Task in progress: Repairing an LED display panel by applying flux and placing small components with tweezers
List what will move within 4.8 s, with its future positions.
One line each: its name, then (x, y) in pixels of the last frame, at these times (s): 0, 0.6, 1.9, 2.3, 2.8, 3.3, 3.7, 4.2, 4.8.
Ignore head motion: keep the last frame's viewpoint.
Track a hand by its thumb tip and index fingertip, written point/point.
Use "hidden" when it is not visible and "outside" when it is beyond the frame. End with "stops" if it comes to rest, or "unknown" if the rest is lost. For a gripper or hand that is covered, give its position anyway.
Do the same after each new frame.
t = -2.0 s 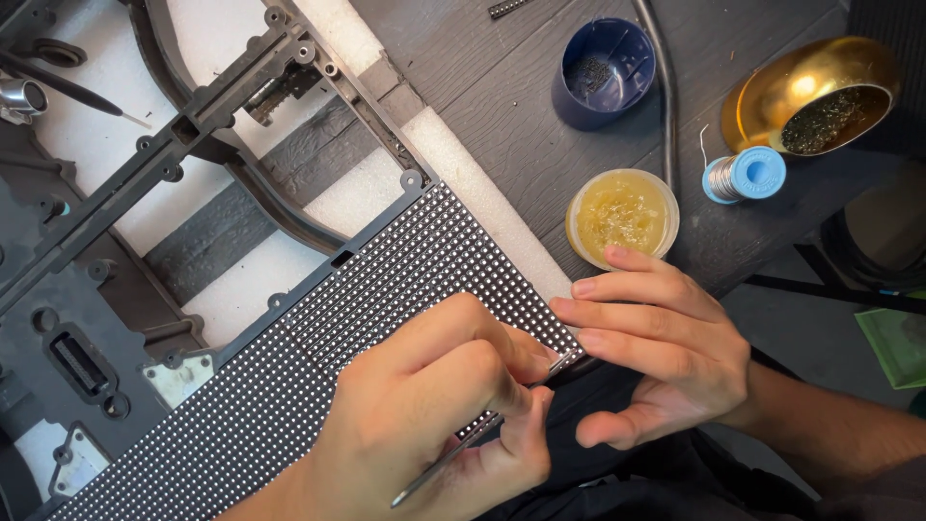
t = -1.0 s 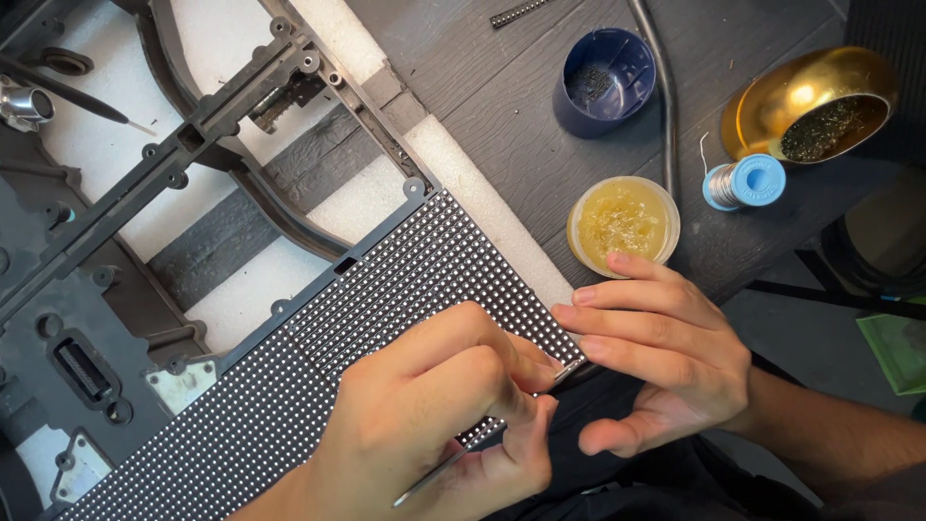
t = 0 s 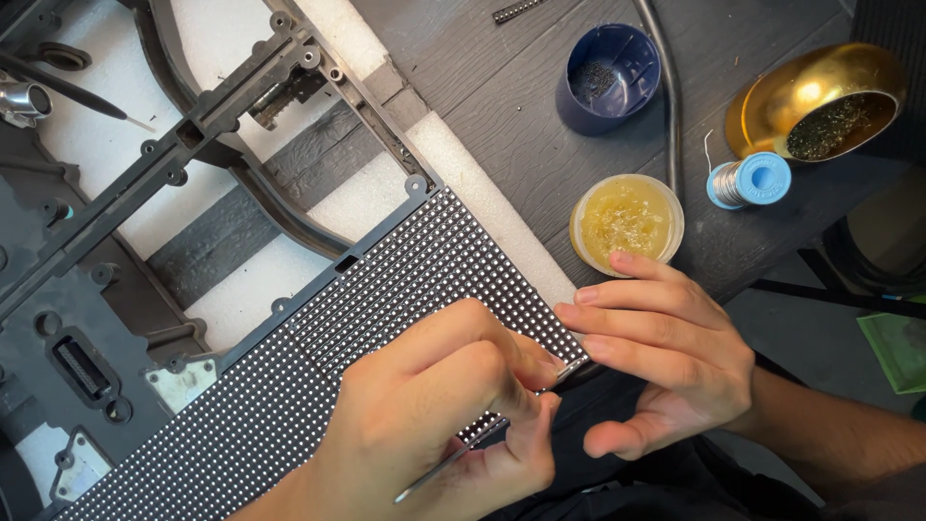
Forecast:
metal tweezers: (483, 434) (484, 433) (489, 435) (489, 438) (490, 437) (496, 445) (504, 453) (505, 456) (514, 465)
left hand: (549, 402)/(515, 427) (549, 403)/(519, 429) (554, 414)/(526, 438) (554, 414)/(523, 440) (552, 410)/(520, 436) (563, 419)/(530, 435) (563, 425)/(534, 442) (559, 427)/(531, 443) (565, 443)/(537, 447)

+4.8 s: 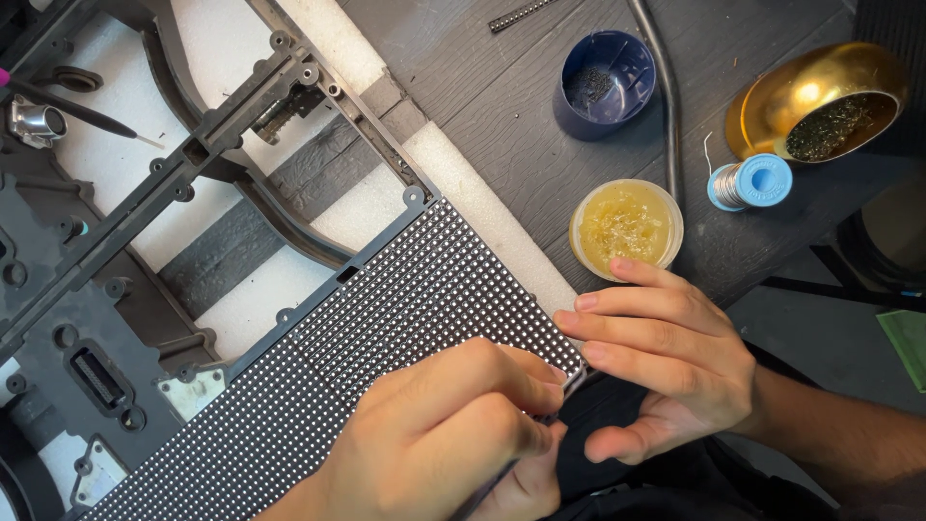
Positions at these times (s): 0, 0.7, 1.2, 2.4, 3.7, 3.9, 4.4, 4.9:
metal tweezers: (499, 466) (486, 450) (490, 444) (491, 459) (546, 474) (555, 485) (560, 495) (548, 487)
left hand: (548, 444)/(524, 448) (543, 427)/(517, 442) (544, 413)/(514, 435) (564, 444)/(523, 462) (611, 473)/(599, 429) (613, 471)/(598, 431) (612, 467)/(603, 441) (609, 458)/(600, 433)
right hand: (595, 457)/(592, 353) (598, 458)/(596, 353) (599, 457)/(597, 353) (600, 404)/(593, 380) (612, 406)/(599, 381) (611, 405)/(600, 382) (617, 409)/(605, 384) (617, 412)/(603, 392)

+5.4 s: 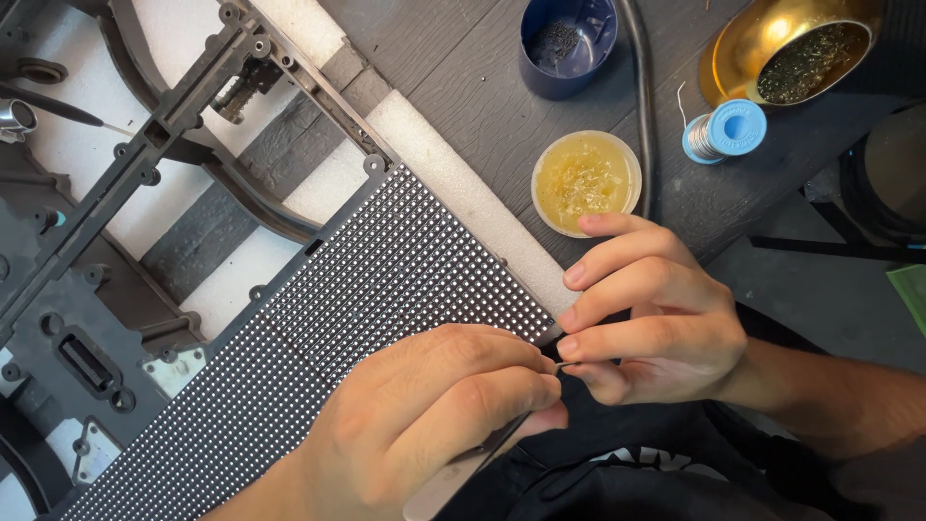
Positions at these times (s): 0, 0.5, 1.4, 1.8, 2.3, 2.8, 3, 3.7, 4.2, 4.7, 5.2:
metal tweezers: (491, 441) (493, 440) (478, 440) (492, 444) (491, 448) (493, 456) (496, 458) (494, 460) (481, 440) (475, 420) (473, 404)
left hand: (552, 415)/(546, 392) (561, 412)/(549, 386) (547, 414)/(538, 391) (558, 414)/(549, 392) (562, 424)/(554, 396) (567, 429)/(554, 400) (563, 434)/(555, 400) (564, 431)/(558, 401) (561, 431)/(553, 390) (551, 417)/(546, 384) (549, 416)/(540, 380)

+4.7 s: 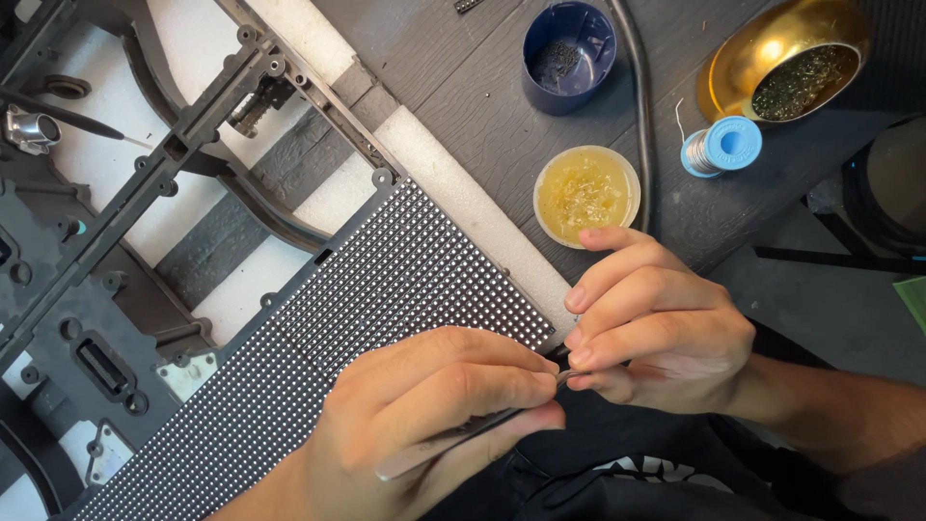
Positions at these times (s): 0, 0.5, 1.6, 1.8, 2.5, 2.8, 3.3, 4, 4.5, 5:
metal tweezers: (476, 426) (474, 410) (473, 418) (473, 406) (472, 402) (469, 401) (471, 409) (477, 418) (480, 425) (478, 415)

